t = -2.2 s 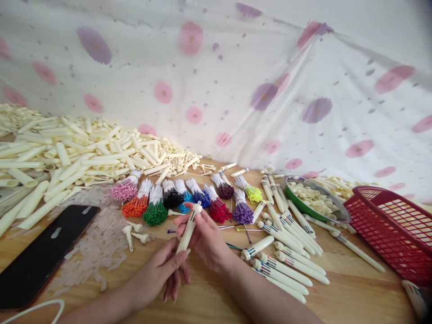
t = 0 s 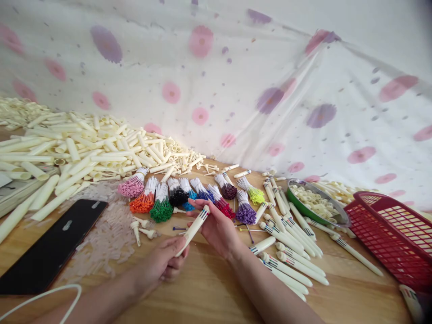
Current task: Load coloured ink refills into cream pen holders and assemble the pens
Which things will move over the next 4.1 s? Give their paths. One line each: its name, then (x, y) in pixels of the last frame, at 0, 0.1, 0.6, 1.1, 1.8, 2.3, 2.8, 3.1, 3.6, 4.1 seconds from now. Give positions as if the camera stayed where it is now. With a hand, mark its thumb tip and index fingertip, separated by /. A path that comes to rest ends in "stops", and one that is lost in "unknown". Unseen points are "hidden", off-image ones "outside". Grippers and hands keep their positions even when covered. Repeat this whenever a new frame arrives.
assembled cream multicolour pen: (193, 229) (192, 229) (193, 239) hidden hidden hidden hidden hidden hidden hidden
cream tapered pen core: (149, 233) (149, 233) (149, 233) (149, 233) (149, 233) (149, 233) (149, 233) (149, 233) (149, 233) (165, 249)
left hand: (190, 237)/(183, 255) (191, 240)/(183, 254) (189, 251)/(185, 264) (190, 252)/(197, 244) (187, 254)/(195, 239) (189, 258)/(194, 249) (129, 178)/(125, 188) (117, 181)/(115, 180) (136, 223)/(133, 220) (167, 256)/(168, 251)
right hand: (208, 201)/(197, 203) (206, 202)/(196, 204) (213, 214)/(206, 200) (260, 213)/(262, 195) (264, 239)/(263, 220) (278, 209)/(272, 207) (191, 241)/(198, 245) (199, 229)/(200, 232) (203, 218)/(201, 223) (175, 229)/(178, 225)

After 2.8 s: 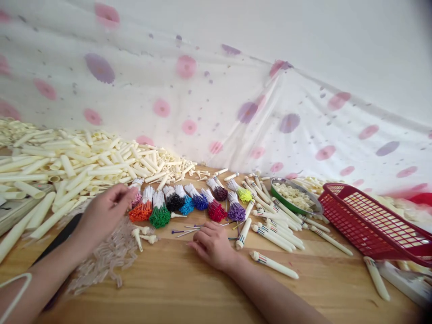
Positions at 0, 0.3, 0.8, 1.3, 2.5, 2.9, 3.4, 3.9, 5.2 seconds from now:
cream tapered pen core: (149, 238) (149, 238) (149, 238) (166, 252) (170, 231) stops
blue-tipped ink refill: hidden hidden (183, 231) hidden hidden (182, 224) (185, 218) (182, 222) hidden
left hand: (130, 188)/(127, 198) (117, 193)/(115, 192) (137, 232)/(133, 229) (169, 259)/(169, 255) (172, 182)/(173, 176) (175, 179)/(176, 174) (172, 222)/(171, 222) (174, 229)/(173, 232) (177, 225)/(173, 243)
right hand: (190, 241)/(197, 245) (197, 230)/(198, 234) (200, 219)/(198, 225) (174, 234)/(177, 230) (178, 227)/(178, 227) (181, 221)/(177, 223) (190, 213)/(189, 217) (183, 220)/(182, 229) (182, 220)/(185, 231)

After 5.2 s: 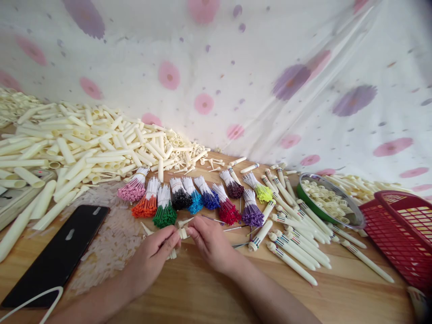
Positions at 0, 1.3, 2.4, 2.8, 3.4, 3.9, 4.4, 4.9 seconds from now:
cream tapered pen core: (180, 234) (180, 236) (179, 237) (177, 233) (174, 236) (175, 237) (185, 251) (200, 260)
left hand: (182, 233)/(176, 250) (183, 230)/(172, 250) (185, 230)/(172, 250) (184, 229)/(169, 249) (182, 232)/(173, 253) (182, 231)/(172, 251) (181, 219)/(171, 233) unknown
right hand: (187, 228)/(190, 239) (190, 229)/(190, 237) (189, 228)/(192, 242) (188, 227)/(190, 240) (185, 228)/(186, 242) (185, 230)/(191, 244) (192, 233)/(202, 249) (192, 226)/(197, 231)

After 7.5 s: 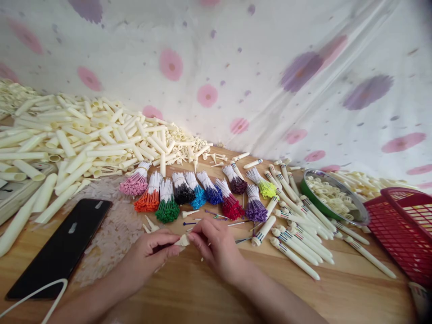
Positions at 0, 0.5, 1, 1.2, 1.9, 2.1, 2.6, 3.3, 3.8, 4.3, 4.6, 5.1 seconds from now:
cream tapered pen core: (182, 240) (184, 244) (186, 245) (186, 243) (185, 243) (186, 242) (185, 245) (185, 241) (185, 243) (188, 250) (168, 302) (168, 302)
cream tapered pen core: (189, 212) (189, 212) (189, 212) (189, 212) (189, 212) (189, 212) (189, 212) (189, 212) (189, 212) (187, 220) (173, 233) (139, 211)
left hand: (182, 247)/(185, 256) (186, 249)/(186, 260) (189, 245)/(184, 261) (188, 244)/(187, 257) (188, 244)/(186, 259) (189, 243)/(185, 258) (187, 246)/(184, 263) (179, 245)/(184, 248) (182, 245)/(183, 248) (184, 246)/(180, 231) (180, 230)/(179, 227) (152, 211)/(148, 222)
right hand: (190, 232)/(193, 240) (190, 235)/(195, 246) (190, 232)/(196, 246) (192, 233)/(196, 243) (192, 235)/(195, 245) (191, 233)/(198, 247) (190, 237)/(196, 248) (190, 231)/(196, 248) (197, 220)/(198, 225) (187, 223)/(188, 218) (176, 233)/(176, 222) (166, 233)/(166, 237)

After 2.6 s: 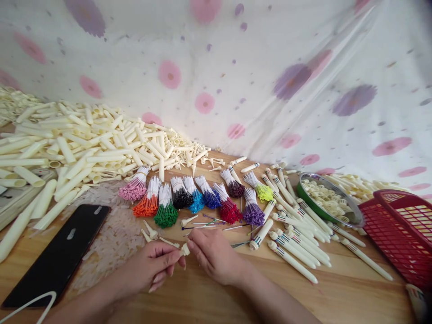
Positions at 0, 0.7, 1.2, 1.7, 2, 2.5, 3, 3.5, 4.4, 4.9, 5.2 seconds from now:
cream tapered pen core: (184, 250) (183, 246) (184, 248) (186, 255) (166, 308) stops
cream tapered pen core: (188, 220) (188, 220) (188, 220) (184, 224) (171, 237) (138, 216) (158, 234) (176, 247) stops
left hand: (185, 250)/(182, 268) (177, 249)/(183, 253) (180, 250)/(181, 253) (183, 251)/(179, 236) (178, 235)/(177, 232) (151, 216)/(147, 227) (163, 231)/(168, 232) (175, 241)/(176, 254) (178, 238)/(178, 256) (179, 239)/(179, 258) (179, 240)/(178, 261)
right hand: (188, 242)/(194, 253) (188, 236)/(194, 253) (195, 224)/(196, 229) (185, 228)/(187, 223) (175, 237)/(174, 226) (165, 238)/(165, 242) (186, 235)/(183, 235) (185, 247)/(181, 249) (185, 232)/(189, 249) (183, 239)/(186, 247) (185, 243)/(186, 252)

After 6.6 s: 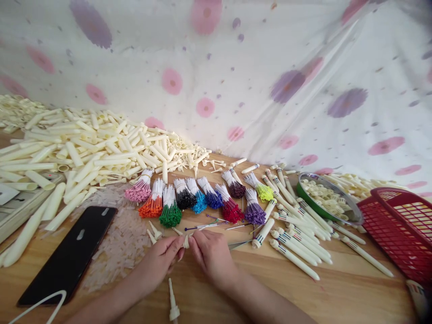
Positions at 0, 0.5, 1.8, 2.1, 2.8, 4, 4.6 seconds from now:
handful of cream slotted pen holders: hidden hidden hidden hidden (193, 172) (194, 230) (204, 236)
cream pen barrel: hidden hidden hidden hidden hidden (136, 161) (179, 261)
left hand: (188, 235)/(180, 258) (186, 241)/(185, 252) (142, 222)/(148, 212) (142, 224)/(149, 215) (129, 198)/(130, 189) (141, 163)/(138, 160) (182, 263)/(188, 257)

